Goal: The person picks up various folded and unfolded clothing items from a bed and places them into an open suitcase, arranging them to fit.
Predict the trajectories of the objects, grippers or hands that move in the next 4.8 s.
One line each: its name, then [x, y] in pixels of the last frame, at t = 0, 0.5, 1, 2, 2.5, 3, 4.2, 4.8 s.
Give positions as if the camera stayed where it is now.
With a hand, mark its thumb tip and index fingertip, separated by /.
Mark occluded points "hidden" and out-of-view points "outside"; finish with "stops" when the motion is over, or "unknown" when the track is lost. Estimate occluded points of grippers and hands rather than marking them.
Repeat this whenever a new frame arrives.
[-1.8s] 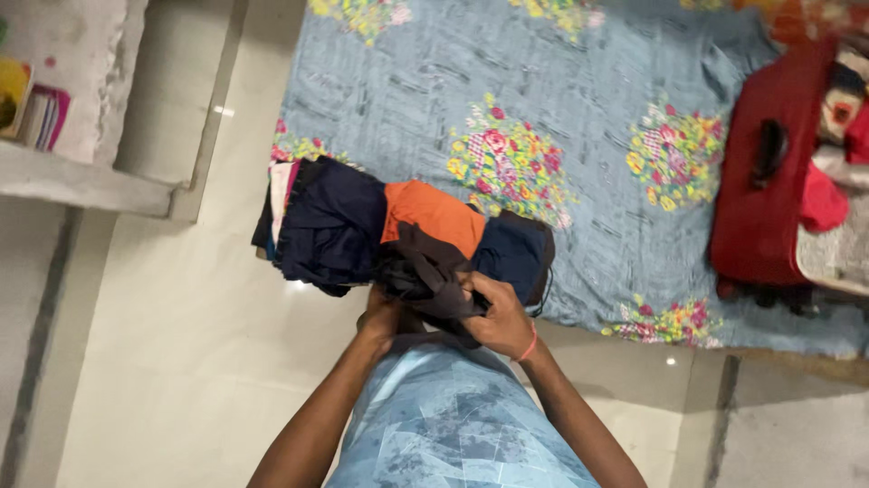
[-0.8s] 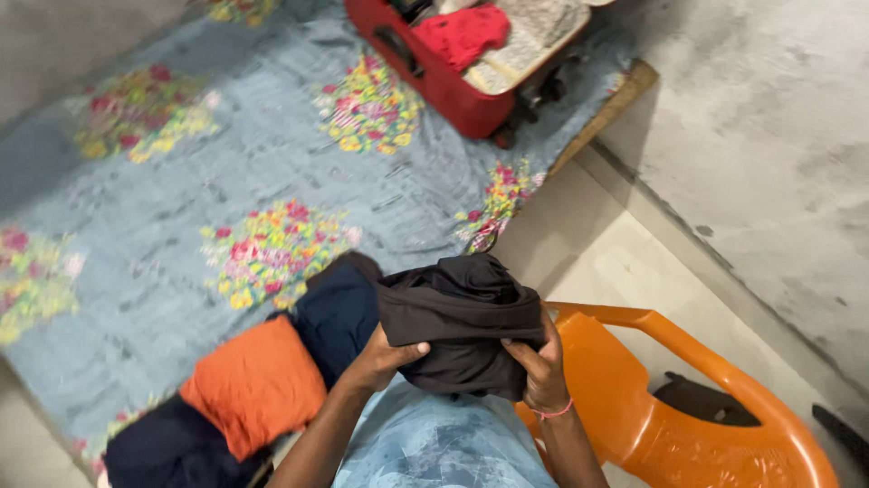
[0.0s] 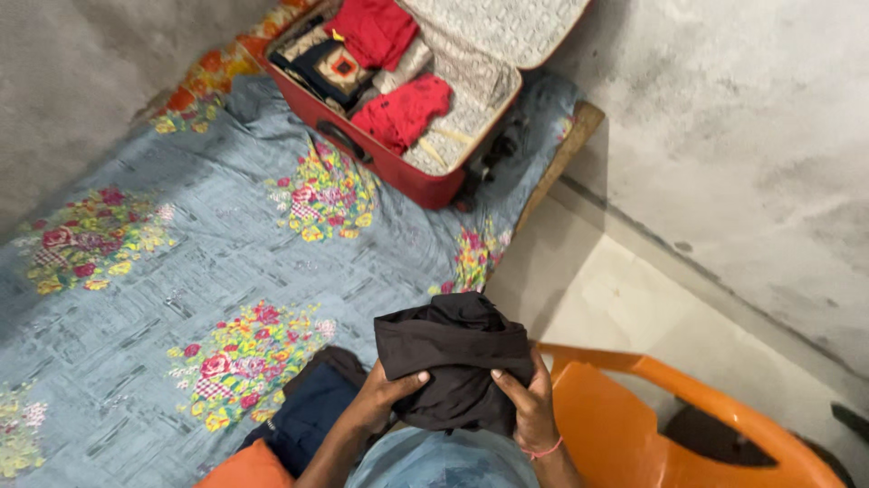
dark brown garment: [455, 361] [579, 278] [645, 210] [540, 79] [447, 49] [401, 38] stops
left hand: [425, 377]/[424, 339] [569, 286]/[548, 262] [645, 206]/[621, 192] [533, 66]/[519, 79] [429, 33]/[423, 51] [393, 43]/[378, 48] [509, 71]/[492, 43] [548, 70]/[534, 26]
right hand: [496, 370]/[504, 337] [629, 271]/[629, 254] [688, 203]/[684, 189] [566, 57]/[554, 47] [462, 26]/[451, 23] [432, 23]/outside [514, 97]/[495, 76] [557, 56]/[537, 37]

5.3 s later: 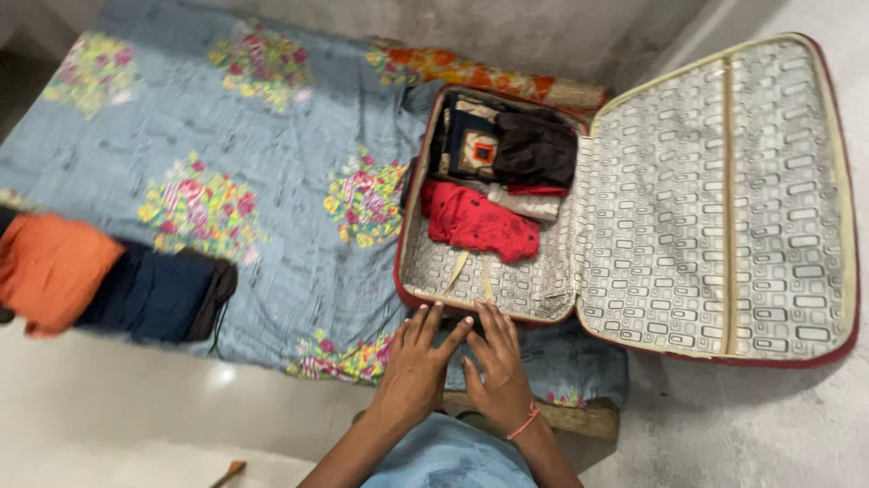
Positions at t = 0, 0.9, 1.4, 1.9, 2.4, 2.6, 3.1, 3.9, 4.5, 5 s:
orange garment: [54, 271] [54, 271] [54, 271] [54, 271] [54, 271] [54, 271] [54, 271] [70, 267] [66, 259] outside
left hand: [442, 363]/[466, 318] outside/[326, 448] outside/[144, 477] [112, 465]/[68, 418] [14, 367]/outside outside outside [60, 314]/[75, 302] [55, 309]/[55, 289] outside/[11, 278]
right hand: [466, 361]/[468, 331] outside/[327, 448] outside/[136, 485] [115, 451]/[65, 423] [25, 353]/outside [6, 330]/outside [1, 290]/outside [65, 277]/[80, 247] [68, 258]/[87, 254] outside

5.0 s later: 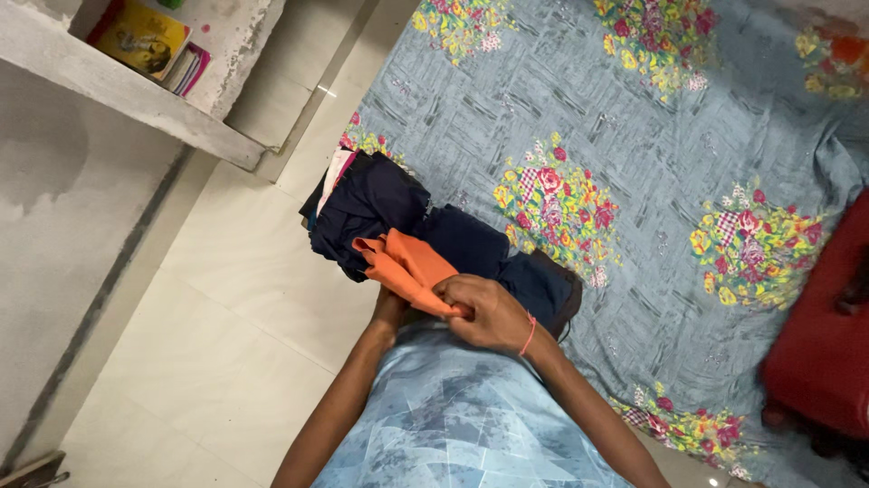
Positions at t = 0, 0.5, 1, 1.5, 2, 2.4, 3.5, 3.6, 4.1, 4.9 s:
orange garment: [411, 271] [452, 311] [543, 386] [620, 478] outside outside outside outside outside outside
left hand: [413, 277]/[407, 269] [401, 327]/[420, 296] [481, 410]/[497, 364] outside/[573, 448] outside outside outside outside outside outside
right hand: [452, 315]/[452, 306] [518, 369]/[539, 363] [579, 465]/[591, 454] outside outside outside outside outside outside outside

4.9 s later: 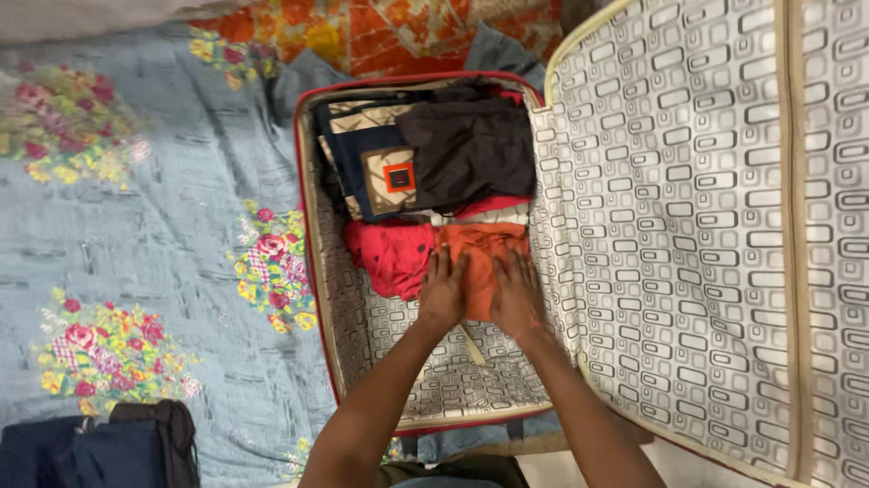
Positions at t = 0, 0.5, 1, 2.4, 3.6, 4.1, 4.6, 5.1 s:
orange garment: [482, 264] [477, 303] stops
left hand: [459, 291]/[466, 249] [408, 447]/[405, 403] outside outside outside outside outside outside
right hand: [500, 293]/[497, 257] [447, 445]/[433, 410] outside outside outside outside outside outside

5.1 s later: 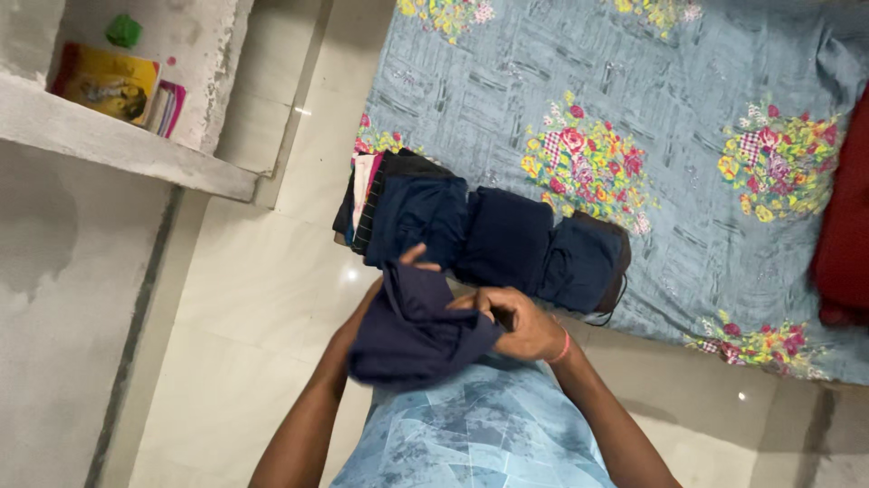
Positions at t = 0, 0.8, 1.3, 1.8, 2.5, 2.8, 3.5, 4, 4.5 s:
dark indigo garment: [414, 329] [640, 357] [736, 370] [850, 350] outside outside outside stops
left hand: [428, 317]/[421, 257] [637, 380]/[634, 349] [750, 380]/[757, 348] outside outside outside outside outside outside
right hand: [475, 331]/[491, 319] [713, 410]/[746, 373] [829, 418]/[865, 402] outside outside outside outside outside outside

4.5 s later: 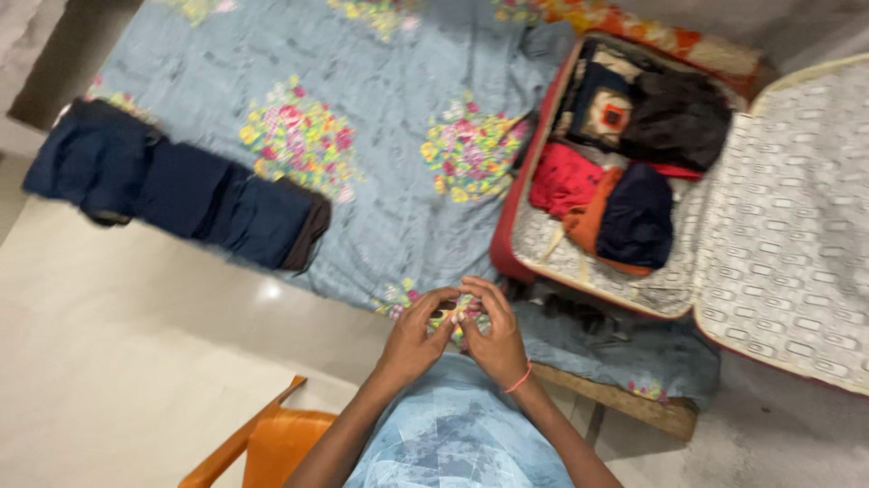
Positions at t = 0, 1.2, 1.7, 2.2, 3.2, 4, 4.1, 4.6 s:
navy blue folded cloth: [183, 190] [183, 190] [183, 190] [188, 211] [85, 198] [145, 270] [164, 280] [253, 300]
left hand: [457, 318]/[459, 291] [119, 287]/[109, 264] [104, 244]/[110, 229] [84, 228]/[94, 217] [66, 217]/[97, 202] [110, 270]/[157, 233] [130, 283]/[178, 245] [224, 296]/[268, 267]
right hand: [462, 315]/[461, 290] [119, 269]/[89, 259] [108, 236]/[91, 225] [205, 202]/[207, 166] [86, 184]/[107, 163] [148, 268]/[211, 236] [166, 282]/[227, 253] [257, 308]/[319, 293]

